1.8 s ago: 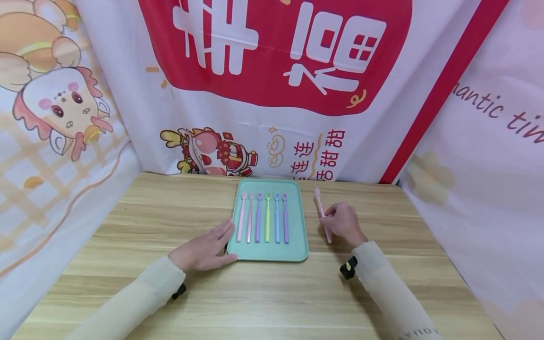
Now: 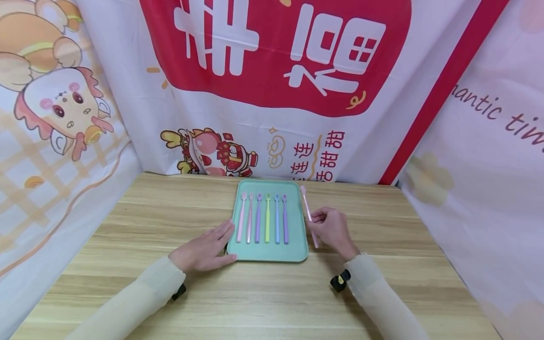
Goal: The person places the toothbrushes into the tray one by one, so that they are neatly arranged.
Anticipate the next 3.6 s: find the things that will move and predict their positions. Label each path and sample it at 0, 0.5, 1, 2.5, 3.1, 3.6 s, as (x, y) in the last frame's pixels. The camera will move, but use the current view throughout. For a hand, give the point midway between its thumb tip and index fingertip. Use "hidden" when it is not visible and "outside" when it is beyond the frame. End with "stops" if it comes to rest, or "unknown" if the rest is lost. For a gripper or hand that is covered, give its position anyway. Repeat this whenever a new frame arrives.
pink toothbrush: (309, 216) (303, 218) (297, 217) stops
right hand: (305, 221) (298, 222) (292, 220) (288, 221) stops

